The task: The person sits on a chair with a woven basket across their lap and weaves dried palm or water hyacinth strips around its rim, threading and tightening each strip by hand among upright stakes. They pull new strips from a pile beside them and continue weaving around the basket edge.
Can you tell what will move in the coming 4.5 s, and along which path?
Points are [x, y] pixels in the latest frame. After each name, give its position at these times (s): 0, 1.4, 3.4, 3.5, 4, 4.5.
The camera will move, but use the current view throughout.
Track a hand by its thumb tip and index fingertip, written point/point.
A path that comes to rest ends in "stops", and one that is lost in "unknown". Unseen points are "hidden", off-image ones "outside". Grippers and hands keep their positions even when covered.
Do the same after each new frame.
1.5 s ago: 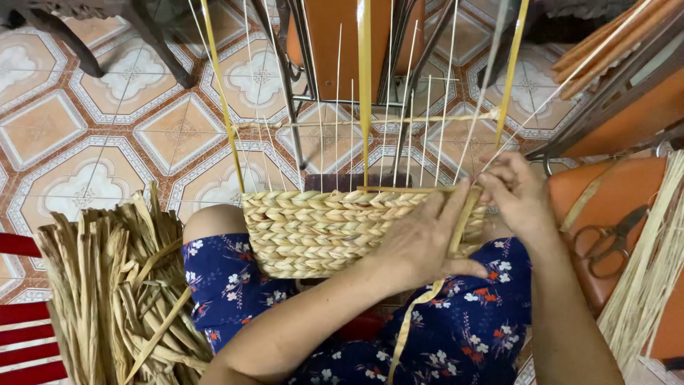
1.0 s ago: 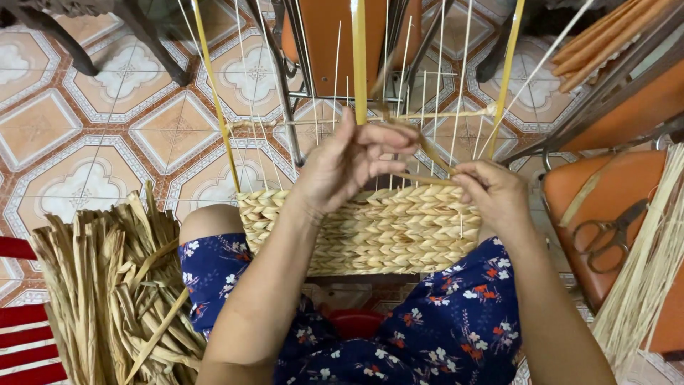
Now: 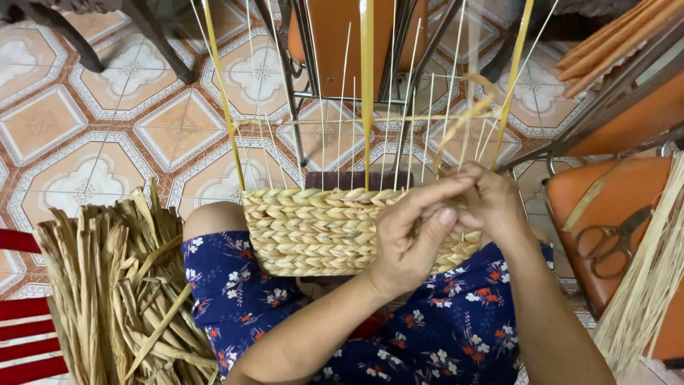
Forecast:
woven basket panel on yellow frame: [363, 230] [368, 232] [409, 220] [399, 226] [385, 232] [385, 232]
dried water hyacinth strip: [468, 113] [470, 137] [442, 203] [425, 210] [416, 218] [416, 218]
short dried water hyacinth strip: hidden [333, 167] hidden hidden [393, 195] [393, 195]
long pale water hyacinth strip: hidden hidden [158, 216] [159, 197] [292, 293] [282, 282]
left hand: [450, 212]/[464, 188] [452, 183]/[448, 172] [155, 233]/[170, 229] [150, 210]/[164, 206] [381, 293]/[390, 273] [362, 202]/[369, 189]
right hand: [455, 187]/[452, 183] [464, 178]/[463, 169] [485, 174]/[477, 179] [480, 181]/[480, 176] [392, 240]/[369, 232] [375, 250]/[362, 255]

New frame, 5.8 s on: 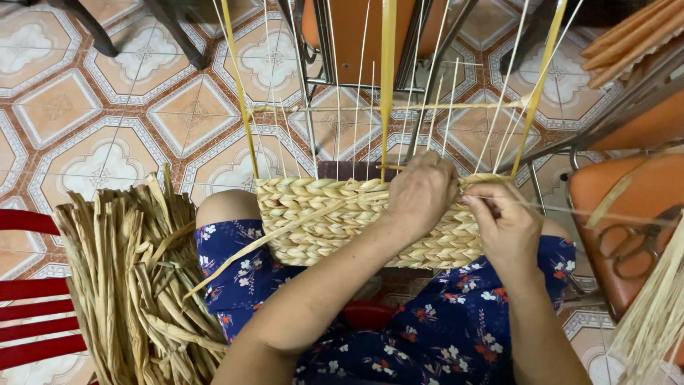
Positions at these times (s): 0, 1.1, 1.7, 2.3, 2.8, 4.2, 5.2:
short dried water hyacinth strip: [393, 168] [392, 103] [336, 159] [322, 173] hidden hidden hidden
long pale water hyacinth strip: [294, 225] [285, 234] [277, 259] [287, 224] [328, 174] [284, 193] [286, 233]
left hand: [453, 181]/[444, 177] [437, 175]/[444, 148] [404, 183]/[405, 177] [414, 190]/[413, 164] [433, 155]/[440, 147] [411, 184]/[403, 172] [412, 185]/[406, 160]
right hand: [472, 194]/[475, 187] [452, 169]/[451, 163] [448, 180]/[438, 172] [431, 190]/[426, 170] [446, 167]/[444, 159] [418, 191]/[415, 173] [419, 173]/[410, 167]

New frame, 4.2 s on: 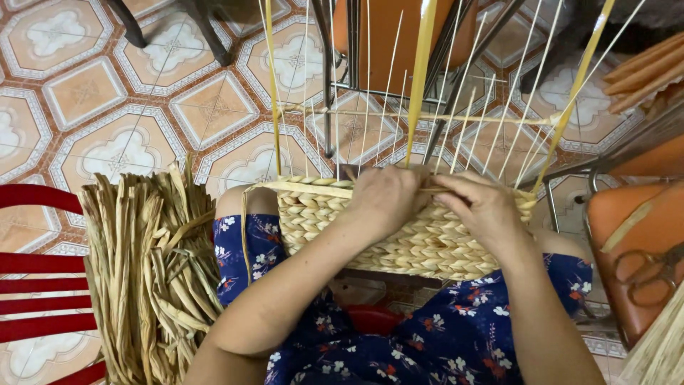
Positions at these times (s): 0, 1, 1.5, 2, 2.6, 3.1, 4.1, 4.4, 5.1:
woven basket panel on yellow frame: [401, 228] [401, 225] [408, 226] [417, 224] [425, 227] [407, 231] [404, 228] [400, 227] [396, 224]
long pale water hyacinth strip: [301, 188] [300, 228] [298, 232] [334, 225] [345, 228] [273, 242] [295, 237] [296, 226] [322, 149]
long tan water hyacinth strip: hidden hidden hidden hidden [132, 213] [240, 210] [265, 203] [252, 214] [206, 229]
left hand: [431, 191]/[423, 178] [432, 192]/[428, 166] [398, 187]/[381, 189] [175, 192]/[174, 188] [131, 202]/[139, 204] [398, 219]/[414, 193] [431, 195]/[422, 190] [409, 220]/[410, 181] [417, 185]/[402, 182]
right hand: [436, 198]/[434, 181] [437, 180]/[429, 174] [446, 178]/[447, 174] [458, 176]/[459, 168] [463, 183]/[465, 180] [454, 182]/[456, 177] [450, 184]/[449, 182] [454, 167]/[453, 167] [427, 175]/[423, 173]

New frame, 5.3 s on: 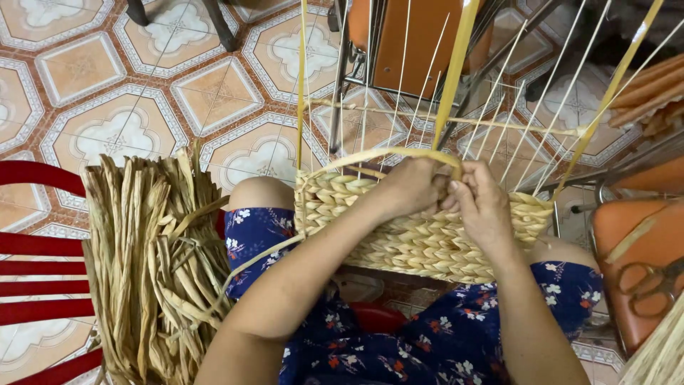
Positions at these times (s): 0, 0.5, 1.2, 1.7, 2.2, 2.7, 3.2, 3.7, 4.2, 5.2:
long pale water hyacinth strip: [361, 156] [359, 108] [324, 174] [330, 164] [293, 187] [282, 195] [391, 232] [383, 225] [383, 225] [338, 110]
long tan water hyacinth strip: [260, 256] [242, 286] [270, 292] [302, 265] [192, 136] [449, 63] [592, 24] [463, 148] [340, 178] [268, 185]
left hand: [452, 183]/[449, 189] [429, 149]/[441, 109] [428, 219]/[408, 199] [411, 203]/[417, 188] [387, 184]/[377, 180] [402, 216]/[404, 202] [433, 167]/[426, 134] [379, 170]/[384, 159] [268, 156]/[296, 168] [420, 205]/[402, 203]
right hand: [457, 180]/[454, 177] [444, 184]/[438, 188] [444, 181]/[446, 177] [445, 182]/[445, 178] [424, 196]/[426, 190] [443, 176]/[452, 163] [431, 182]/[427, 189] [441, 177]/[438, 167] [499, 189]/[495, 179] [419, 178]/[422, 176]

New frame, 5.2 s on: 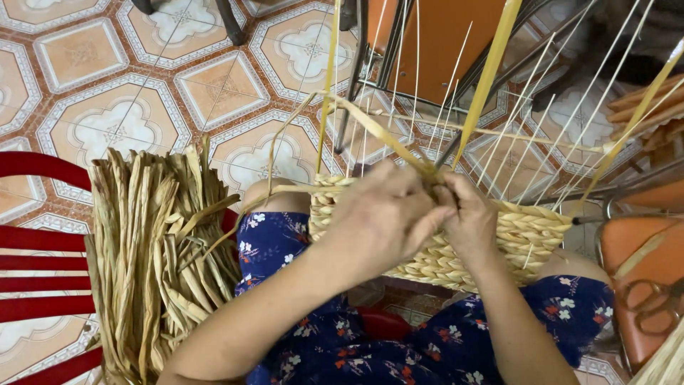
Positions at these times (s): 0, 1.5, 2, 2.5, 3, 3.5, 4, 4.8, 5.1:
long pale water hyacinth strip: [356, 113] [288, 165] [285, 162] [282, 159] [282, 165] [359, 145] [269, 229] [287, 169] [307, 109]
long tan water hyacinth strip: [291, 189] [394, 196] [384, 72] [375, 229] [396, 199] [265, 163] [265, 135] [215, 200] [239, 176]
left hand: [447, 215]/[426, 212] [389, 186]/[382, 179] [425, 174]/[423, 179] [370, 177]/[367, 171] [387, 198]/[380, 190] [393, 184]/[393, 170] [375, 156]/[402, 142] [365, 198]/[370, 177] [389, 186]/[364, 173]
right hand: [435, 185]/[437, 183] [417, 199]/[417, 189] [436, 183]/[434, 180] [421, 181]/[420, 180] [414, 199]/[410, 182] [412, 182]/[415, 180] [408, 181]/[405, 181] [408, 182]/[403, 176] [392, 177]/[389, 174]

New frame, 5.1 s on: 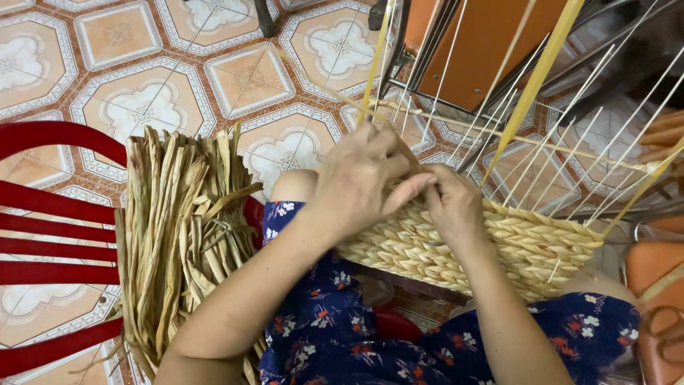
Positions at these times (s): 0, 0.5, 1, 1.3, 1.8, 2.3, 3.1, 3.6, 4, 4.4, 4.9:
long pale water hyacinth strip: [347, 102] [315, 145] [289, 181] [291, 179] [292, 172] [348, 142] [374, 179] [346, 172] [347, 173] [356, 175] [351, 179]
long tan water hyacinth strip: [273, 162] [316, 126] [402, 196] [404, 187] [348, 188] [285, 189] [360, 196] [315, 213] stops
dried water hyacinth stalk: hidden hidden hidden hidden hidden hidden hidden hidden hidden [181, 177] outside
left hand: [426, 185]/[401, 169] [416, 154]/[428, 164] [390, 180]/[381, 172] [401, 195]/[392, 183] [414, 196]/[398, 182] [404, 148]/[396, 145] [348, 179]/[335, 175] [208, 149]/[197, 146] [199, 177]/[177, 176] [185, 173]/[184, 176] outside
right hand: [423, 177]/[420, 174] [429, 178]/[422, 166] [418, 178]/[417, 177] [435, 171]/[430, 170] [404, 173]/[405, 175] [417, 173]/[413, 171] [409, 171]/[411, 168] [405, 175]/[403, 172] [405, 178]/[403, 174] [411, 179]/[410, 164] [415, 180]/[416, 158]

